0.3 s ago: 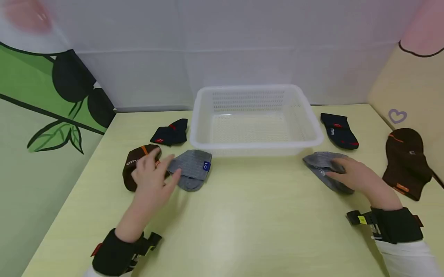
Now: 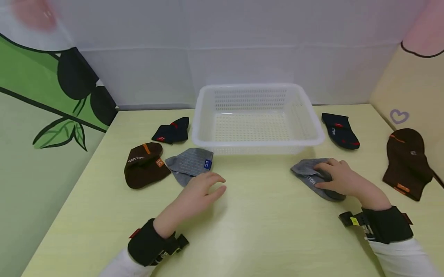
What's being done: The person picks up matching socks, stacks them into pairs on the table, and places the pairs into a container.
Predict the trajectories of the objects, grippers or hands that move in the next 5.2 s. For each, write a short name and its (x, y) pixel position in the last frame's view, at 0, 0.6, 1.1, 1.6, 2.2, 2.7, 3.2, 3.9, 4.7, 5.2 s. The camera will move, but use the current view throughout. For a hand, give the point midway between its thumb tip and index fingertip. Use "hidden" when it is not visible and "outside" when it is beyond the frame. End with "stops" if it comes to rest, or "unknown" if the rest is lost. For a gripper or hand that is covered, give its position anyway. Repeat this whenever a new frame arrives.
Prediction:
gray sock with blue logo: (314, 176) (273, 197) (257, 207) (257, 209) (259, 207) (251, 191) (256, 183) (255, 184) (258, 178) (258, 177)
left hand: (219, 184) (237, 185) (242, 199) (238, 190) (240, 193) (233, 187) (230, 181) (228, 187) (224, 181) (226, 189)
right hand: (307, 177) (269, 198) (256, 208) (257, 204) (261, 193) (275, 172) (283, 166) (276, 173) stops

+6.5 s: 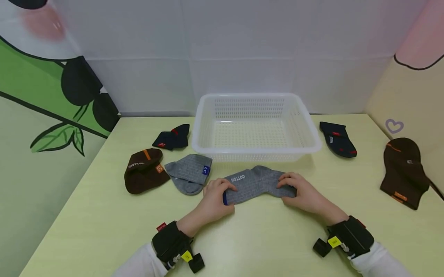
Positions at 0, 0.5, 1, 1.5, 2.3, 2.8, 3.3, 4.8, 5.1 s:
left hand: (229, 198) (223, 188) (223, 183) (222, 180) (221, 184) (225, 183) (223, 182) (228, 187) (227, 187)
right hand: (273, 193) (279, 185) (281, 179) (286, 170) (287, 171) (287, 169) (286, 170) (278, 181) (277, 180)

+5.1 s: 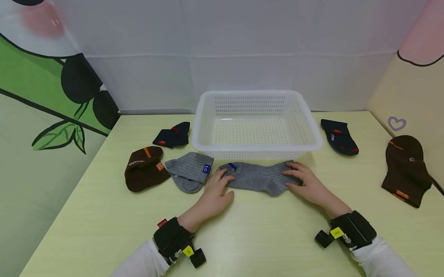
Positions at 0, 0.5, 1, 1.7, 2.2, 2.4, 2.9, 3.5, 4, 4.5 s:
gray sock with blue logo: (190, 170) (190, 170) (190, 170) (196, 165) (194, 165) (195, 166) (198, 179) (212, 204) (223, 210) (232, 212)
left hand: (228, 185) (225, 178) (227, 178) (195, 168) (193, 175) (193, 177) (193, 193) (204, 213) (215, 219) (224, 222)
right hand: (278, 179) (277, 178) (287, 167) (286, 170) (285, 172) (286, 173) (284, 176) (284, 177) (284, 176) (279, 176)

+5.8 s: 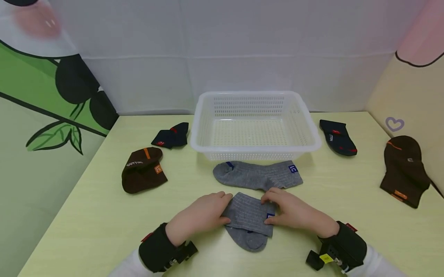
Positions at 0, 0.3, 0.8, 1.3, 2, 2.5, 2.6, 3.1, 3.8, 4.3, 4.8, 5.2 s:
gray sock with blue logo: (248, 218) (249, 218) (256, 217) (258, 221) (262, 220) (259, 226) (262, 226) (264, 220) (263, 215) (264, 211) stops
left hand: (225, 209) (224, 213) (233, 215) (236, 225) (235, 218) (234, 217) (231, 222) (230, 214) (232, 201) (221, 198) (220, 204) (217, 209)
right hand: (256, 212) (261, 215) (255, 207) (255, 213) (271, 206) (274, 205) (276, 204) (277, 201) (288, 200) (293, 199) (290, 194) (289, 201)

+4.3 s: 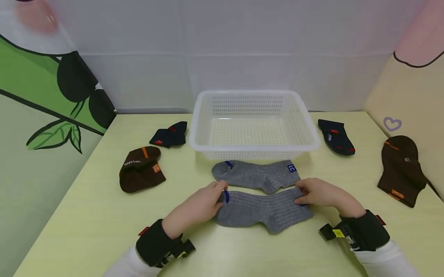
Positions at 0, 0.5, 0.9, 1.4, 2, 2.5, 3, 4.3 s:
gray sock with blue logo: (263, 210) (263, 210) (262, 210) (261, 209) (259, 215) (259, 204) (262, 182) (260, 173)
left hand: (220, 197) (218, 203) (216, 208) (207, 204) (206, 200) (207, 189) (208, 179) (211, 168)
right hand: (291, 198) (289, 193) (288, 200) (294, 198) (291, 200) (289, 195) (295, 171) (287, 172)

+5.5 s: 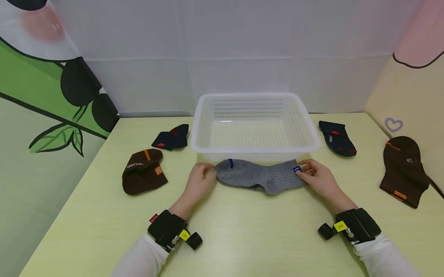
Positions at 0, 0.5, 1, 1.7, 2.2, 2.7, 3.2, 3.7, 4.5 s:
gray sock with blue logo: (260, 175) (259, 176) (258, 176) (259, 177) (261, 177) (263, 172) (263, 174) (264, 184) hidden
right hand: (291, 168) (290, 171) (289, 169) (281, 172) (282, 166) (286, 161) (288, 162) (289, 164) unknown

